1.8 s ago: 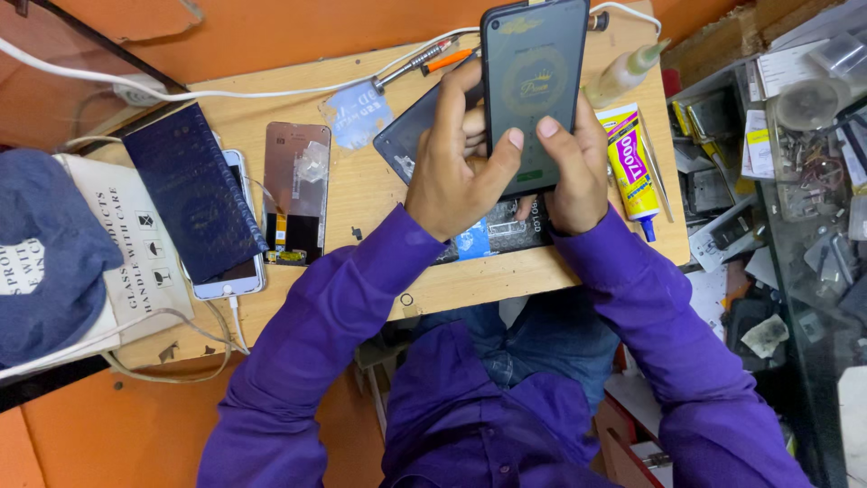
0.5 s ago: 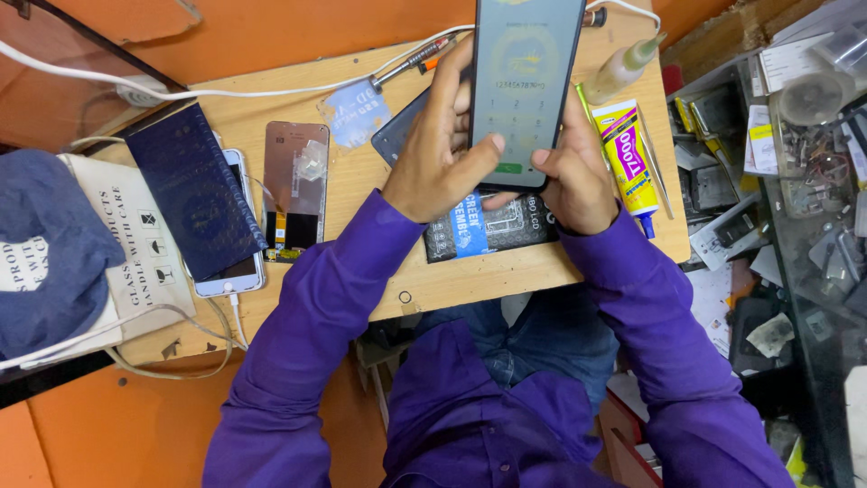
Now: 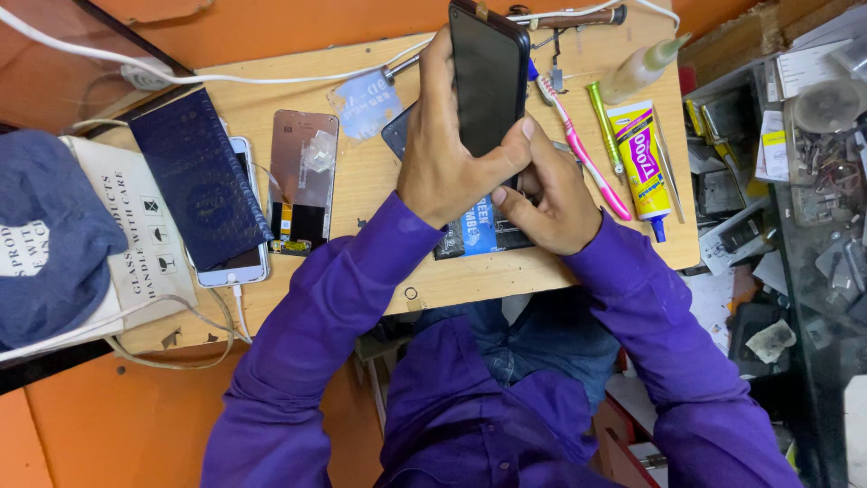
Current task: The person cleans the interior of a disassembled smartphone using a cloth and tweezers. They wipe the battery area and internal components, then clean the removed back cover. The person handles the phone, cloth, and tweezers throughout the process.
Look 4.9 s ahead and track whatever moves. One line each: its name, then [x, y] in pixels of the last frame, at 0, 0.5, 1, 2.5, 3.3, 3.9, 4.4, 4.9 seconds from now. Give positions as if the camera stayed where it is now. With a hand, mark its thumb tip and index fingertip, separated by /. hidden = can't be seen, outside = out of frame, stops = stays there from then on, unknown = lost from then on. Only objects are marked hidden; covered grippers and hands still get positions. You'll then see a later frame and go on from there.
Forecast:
opened black smartphone: [488, 88] [540, 106] [509, 201] [455, 238] stops
blue-grey cloth: [51, 233] [51, 233] [51, 233] [51, 233] [311, 419] [524, 352] [530, 372] [601, 355]
dark phone back cover: [402, 131] [402, 131] [450, 109] [421, 137] stops
left hand: [527, 130]/[456, 29] [445, 75]/[459, 36] [465, 128]/[443, 77] [354, 257]/[349, 243] [311, 474]/[275, 434] [517, 382]/[507, 364] [525, 415]/[501, 370] [562, 362]/[535, 342]
right hand: [502, 191]/[508, 131] [540, 156]/[536, 107] [549, 214]/[508, 181] [594, 234]/[590, 207] [581, 285]/[589, 275] [551, 361]/[542, 330] [581, 321]/[558, 337] [657, 353]/[627, 329]

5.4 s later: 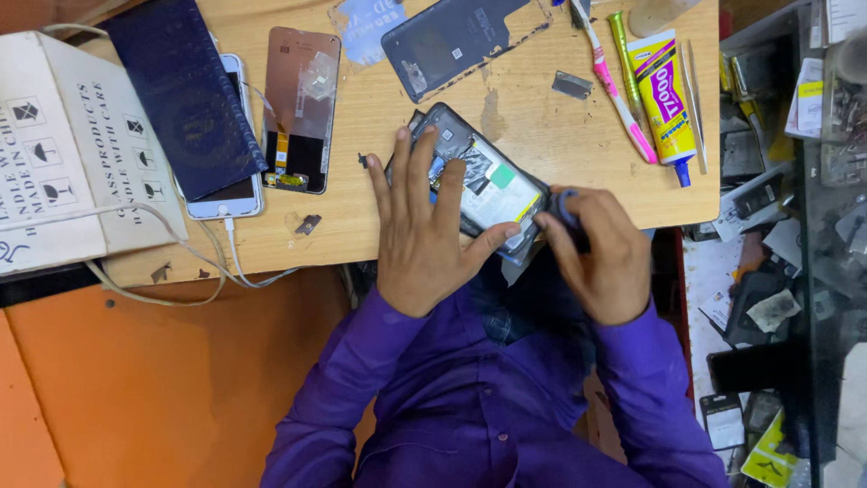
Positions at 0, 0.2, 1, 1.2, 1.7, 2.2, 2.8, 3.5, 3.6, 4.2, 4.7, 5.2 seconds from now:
blue-grey cloth: [566, 210] [567, 209] [548, 195] [534, 185] [499, 150] [497, 150] [536, 185] [483, 133] [532, 187] [493, 143] [451, 112] [456, 119]
left hand: [515, 227]/[456, 158] [509, 217]/[467, 148] [502, 217]/[476, 147] [499, 219]/[476, 147] [497, 212]/[470, 148] [496, 213]/[466, 151] [498, 211]/[466, 147] [498, 211]/[463, 151] [501, 207]/[466, 146] [498, 212]/[468, 155] stops
right hand: [544, 216]/[565, 202] [568, 233]/[562, 210] [569, 231]/[537, 200] [551, 214]/[517, 180] [532, 193]/[496, 163] [534, 194]/[499, 165] [545, 211]/[512, 183] [513, 171]/[486, 149] [557, 218]/[526, 193] [513, 171]/[483, 145] [484, 156]/[458, 131] [487, 155]/[460, 133]

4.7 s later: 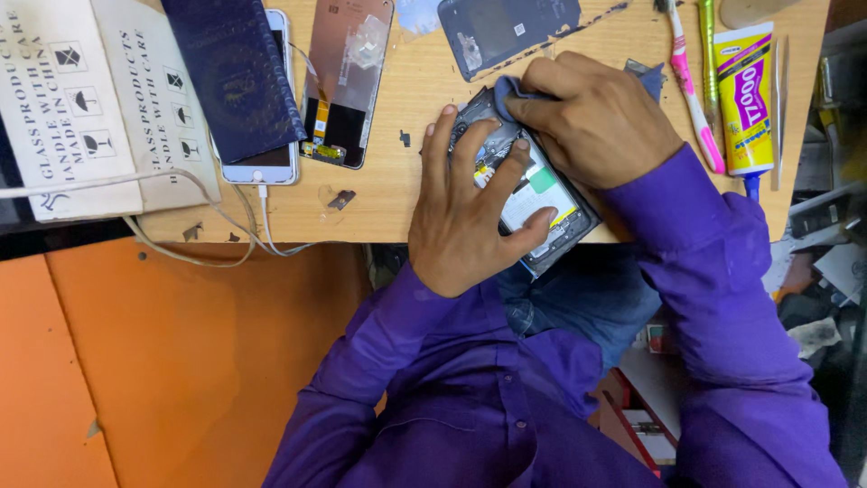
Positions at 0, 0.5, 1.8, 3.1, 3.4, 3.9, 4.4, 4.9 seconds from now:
blue-grey cloth: [515, 95] [517, 103] [515, 92] [613, 190] [615, 191] [592, 158] [603, 170] [592, 156]
right hand: [543, 147]/[519, 118] [544, 146]/[519, 118] [543, 131]/[513, 103] [587, 190]/[603, 176] [576, 184]/[590, 174] [574, 175]/[582, 165] [569, 169]/[582, 164] [565, 164]/[576, 148]

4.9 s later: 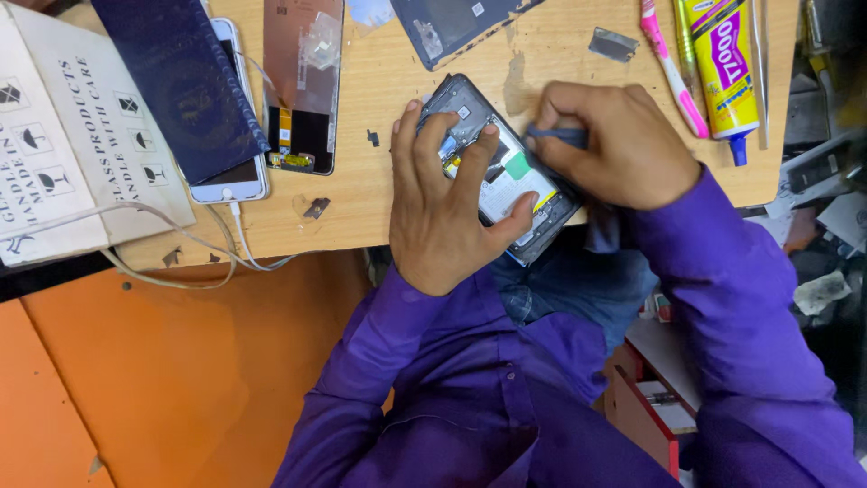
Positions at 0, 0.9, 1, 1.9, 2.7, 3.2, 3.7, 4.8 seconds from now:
blue-grey cloth: [564, 137] [573, 146] [588, 166] [596, 124] stops
metal tweezers: [763, 73] [763, 73] [763, 73] [763, 73] [846, 154] [719, 177] [613, 220] [584, 206]
right hand: [538, 148]/[548, 131] [545, 152]/[553, 134] [545, 163]/[559, 154] [645, 94]/[672, 45] [825, 193]/[848, 192] [672, 166]/[691, 161] [579, 191]/[615, 200] [553, 179]/[571, 184]

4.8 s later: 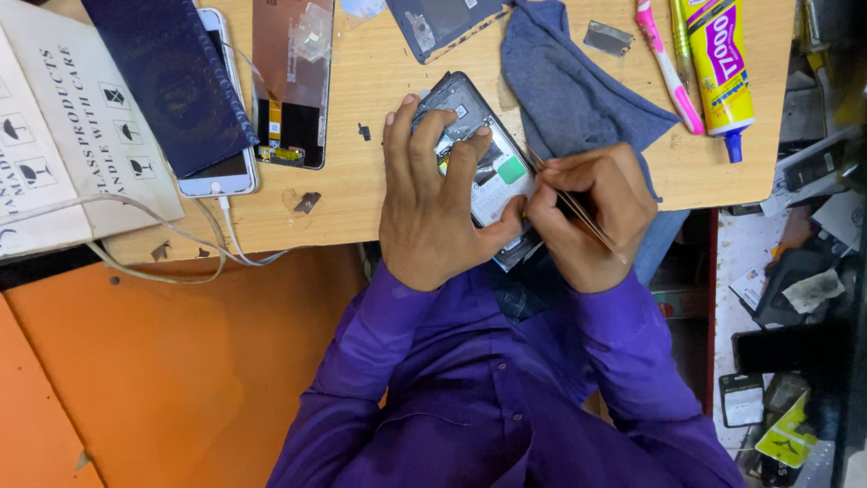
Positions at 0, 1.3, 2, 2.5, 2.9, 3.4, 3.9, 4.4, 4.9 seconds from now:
opened black smartphone: [488, 163] [480, 166] [479, 172] [517, 203] [538, 206] [538, 206] [538, 206] [535, 177] [511, 138]
blue-grey cloth: [572, 95] [572, 95] [572, 95] [572, 95] [616, 254] [641, 351] [626, 348] [603, 205] [569, 170]
metal tweezers: [576, 207] [547, 165] outside [611, 11] [626, 44] stops
left hand: [515, 198]/[478, 137] [510, 198]/[479, 135] [505, 194]/[472, 135] [527, 144]/[517, 135] [696, 387]/[700, 366] [626, 380]/[617, 325] [588, 355]/[575, 338] [525, 236]/[515, 172] [520, 227]/[505, 169]
right hand: [544, 180]/[563, 185] [520, 155]/[539, 158] [803, 67]/[792, 65] [643, 52]/[638, 15] [682, 351]/[713, 320] [693, 344]/[656, 343] [670, 374]/[661, 364] [592, 211]/[599, 191] [579, 210]/[554, 168]

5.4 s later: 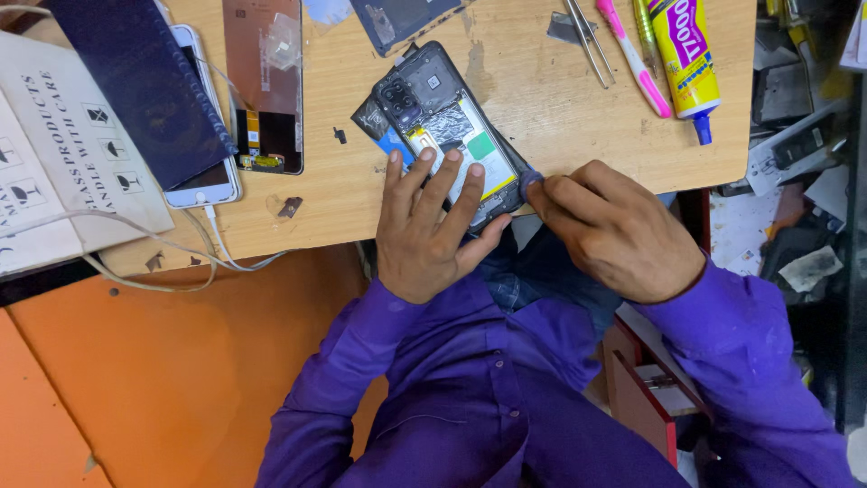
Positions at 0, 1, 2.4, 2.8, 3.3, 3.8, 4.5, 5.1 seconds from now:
opened black smartphone: [448, 137] [458, 154] [526, 203] [549, 185] [521, 173] [508, 164] [498, 168] [501, 172]
blue-grey cloth: [532, 186] [531, 185] [512, 234] [642, 214] [572, 157] [556, 116] [580, 169] [564, 125]
black and blue screen assembly packet: [387, 138] [387, 138] [387, 138] [556, 133] [532, 95] stops
left hand: [501, 220]/[481, 169] [500, 217]/[481, 167] [444, 213]/[520, 133] [519, 202]/[501, 106] [524, 208]/[492, 115] stops
right hand: [551, 214]/[523, 176] [556, 221]/[519, 177] [502, 265]/[508, 237] [643, 211]/[652, 192] [582, 201]/[566, 144] [575, 173]/[549, 117] [602, 213]/[570, 160] [590, 175]/[558, 123]

